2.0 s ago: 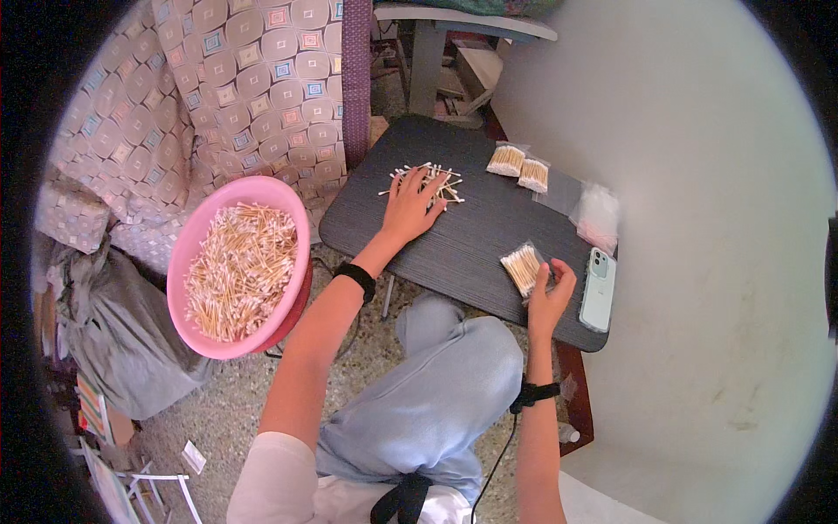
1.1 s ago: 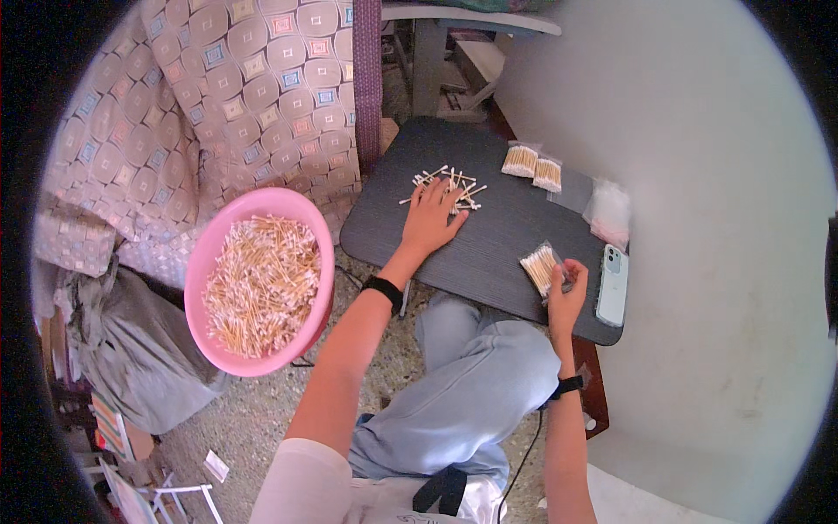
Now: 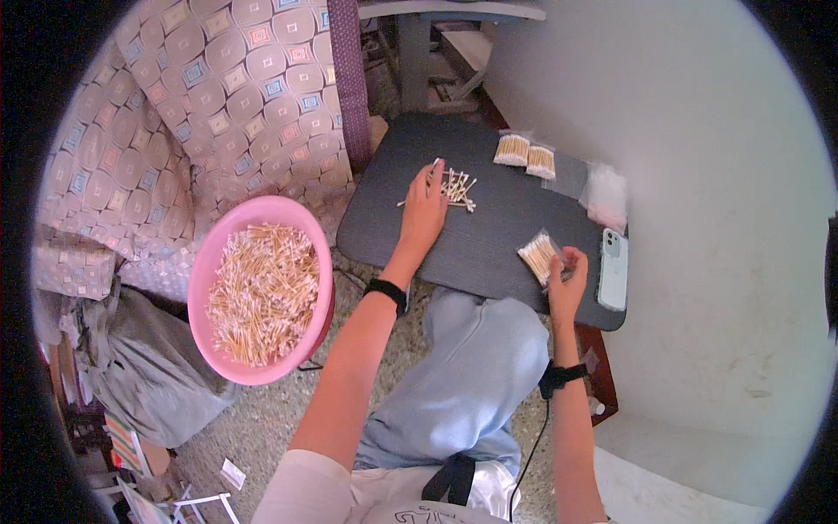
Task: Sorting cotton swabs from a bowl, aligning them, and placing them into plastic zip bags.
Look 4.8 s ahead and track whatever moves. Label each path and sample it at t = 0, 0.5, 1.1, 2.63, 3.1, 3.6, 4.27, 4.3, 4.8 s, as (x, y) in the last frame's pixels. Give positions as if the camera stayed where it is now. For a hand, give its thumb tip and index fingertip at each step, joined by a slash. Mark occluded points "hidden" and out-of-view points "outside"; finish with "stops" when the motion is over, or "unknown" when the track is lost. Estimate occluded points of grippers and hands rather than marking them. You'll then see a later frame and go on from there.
bunch of wooden cotton swabs: (448, 189) (449, 194) (459, 187) (485, 238) (486, 234) (486, 237) (496, 244) (494, 242) (487, 238)
left hand: (446, 193)/(441, 164) (446, 201)/(445, 190) (454, 177)/(455, 173) (489, 244)/(487, 216) (473, 235)/(480, 216) (488, 248)/(487, 215) (485, 256)/(476, 218) (479, 257)/(471, 220) (462, 231)/(479, 217)
right hand: (556, 259)/(566, 253) (559, 261)/(566, 256) (559, 261)/(565, 256) (498, 249)/(494, 234) (498, 245)/(497, 230) (499, 248)/(495, 229) (510, 254)/(504, 235) (512, 253)/(505, 235) (508, 247)/(495, 231)

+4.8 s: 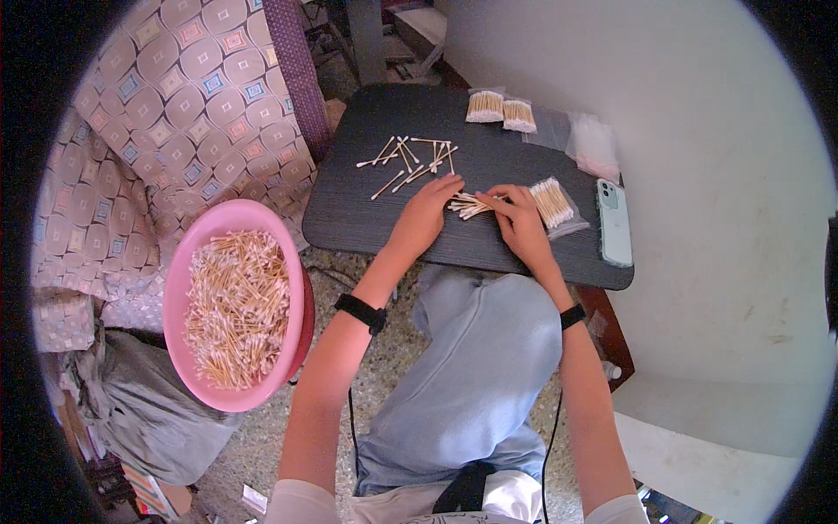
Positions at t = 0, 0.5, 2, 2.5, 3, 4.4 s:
left hand: (444, 201)/(461, 183) (474, 207)/(456, 175) (471, 217)/(471, 198) (476, 217)/(475, 202) (472, 209)/(469, 201) (470, 204)/(473, 192)
right hand: (497, 212)/(480, 196) (498, 207)/(491, 190) (480, 219)/(487, 199) (492, 211)/(490, 202) stops

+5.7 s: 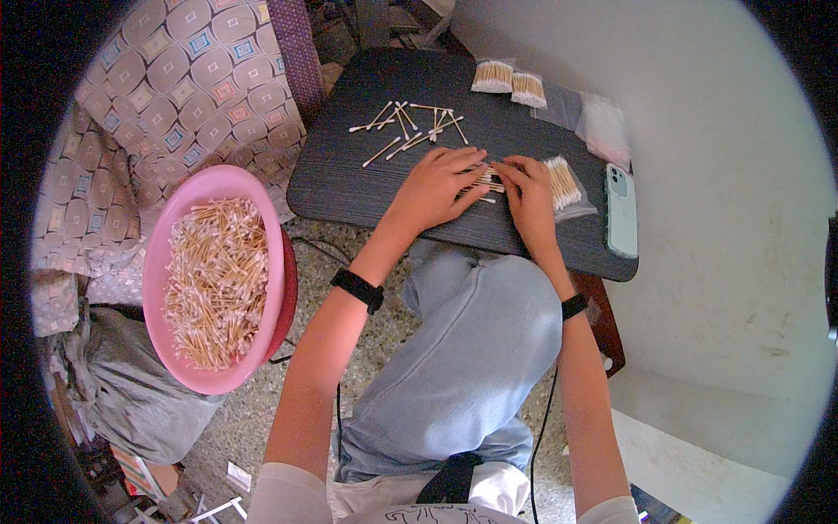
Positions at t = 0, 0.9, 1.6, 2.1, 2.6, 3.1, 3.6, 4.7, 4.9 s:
left hand: (483, 190)/(487, 168) (481, 190)/(486, 168) (484, 187)/(480, 156) (478, 186)/(480, 164) (481, 184)/(478, 162) (482, 187)/(480, 161) (474, 180)/(479, 164) (466, 173)/(478, 157) (476, 185)/(479, 164)

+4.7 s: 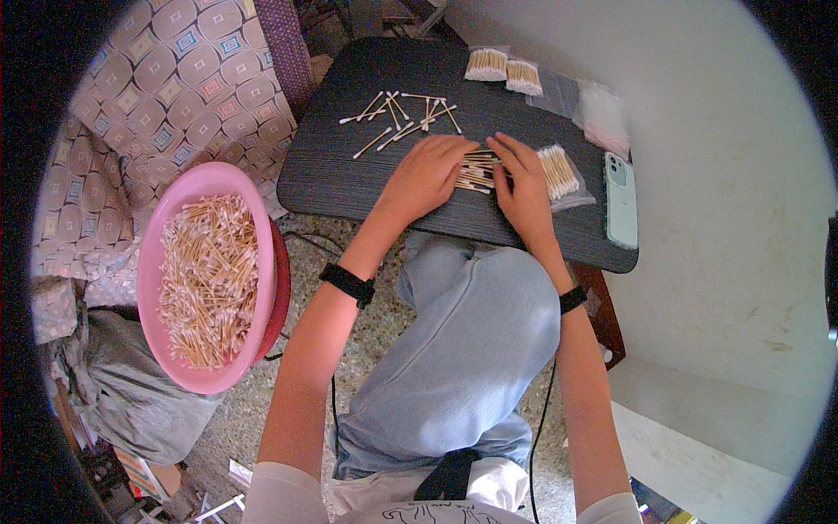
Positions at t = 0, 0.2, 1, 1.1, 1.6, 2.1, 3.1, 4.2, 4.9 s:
left hand: (459, 162)/(472, 146) (471, 175)/(473, 154) (475, 176)/(474, 154) (472, 171)/(474, 149) (467, 170)/(475, 154) (467, 167)/(472, 138) (466, 199)/(473, 163) (473, 202)/(471, 165) (473, 197)/(469, 153)
right hand: (494, 166)/(489, 147) (493, 167)/(490, 152) (498, 168)/(500, 163) (499, 166)/(502, 161) (506, 162)/(505, 156) (503, 162)/(503, 137) (503, 189)/(500, 175) (500, 191)/(504, 182) (501, 193)/(494, 174)

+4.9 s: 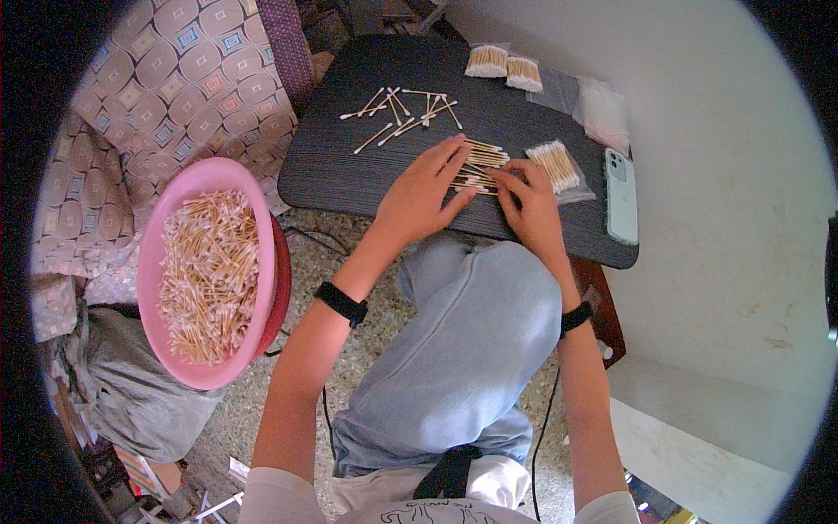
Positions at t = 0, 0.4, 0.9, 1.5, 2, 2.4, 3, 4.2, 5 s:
left hand: (473, 192)/(469, 149) (468, 188)/(460, 162) (454, 172)/(457, 163) (461, 166)/(460, 159) (448, 211)/(453, 179) (453, 213)/(453, 174) (461, 206)/(465, 169) (469, 211)/(456, 161) (476, 185)/(468, 143)
right hand: (500, 188)/(493, 169) (501, 184)/(497, 168) (500, 185)/(495, 170) (501, 185)/(496, 168) (501, 186)/(497, 176) (498, 192)/(494, 181) (506, 183)/(503, 164) (508, 180)/(507, 155) (505, 180)/(509, 146)

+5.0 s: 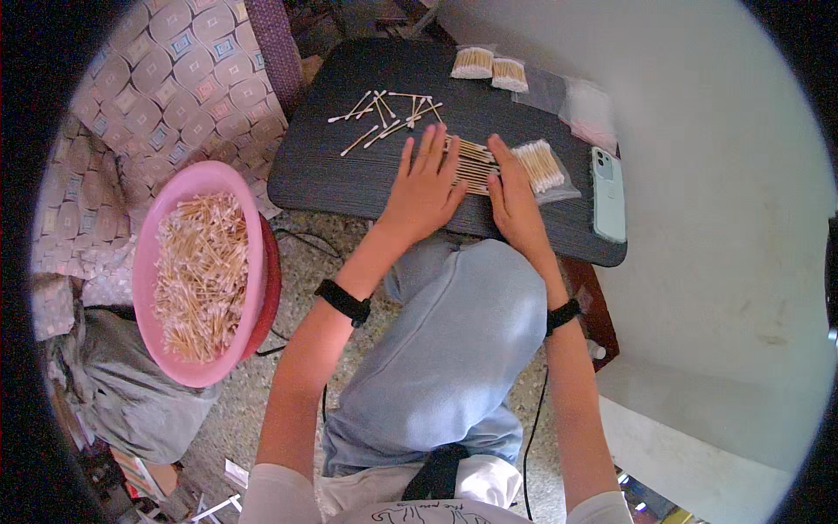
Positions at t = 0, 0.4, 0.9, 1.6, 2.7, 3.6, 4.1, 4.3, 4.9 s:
bunch of wooden cotton swabs: (473, 168) (472, 154) (469, 164) (468, 163) (466, 165) (465, 177) (486, 204) (496, 207) (549, 216)
left hand: (461, 181)/(453, 140) (470, 169)/(459, 134) (460, 127)/(452, 108) (454, 198)/(459, 159) (452, 173)/(458, 155) (453, 178)/(455, 169) (471, 208)/(464, 195) (490, 212)/(491, 203) (525, 201)/(526, 191)
right hand: (490, 175)/(493, 141) (470, 161)/(483, 128) (479, 139)/(486, 116) (478, 197)/(481, 158) (483, 179)/(470, 154) (473, 183)/(472, 171) (485, 213)/(484, 210) (500, 212)/(497, 216) (557, 223)/(555, 230)

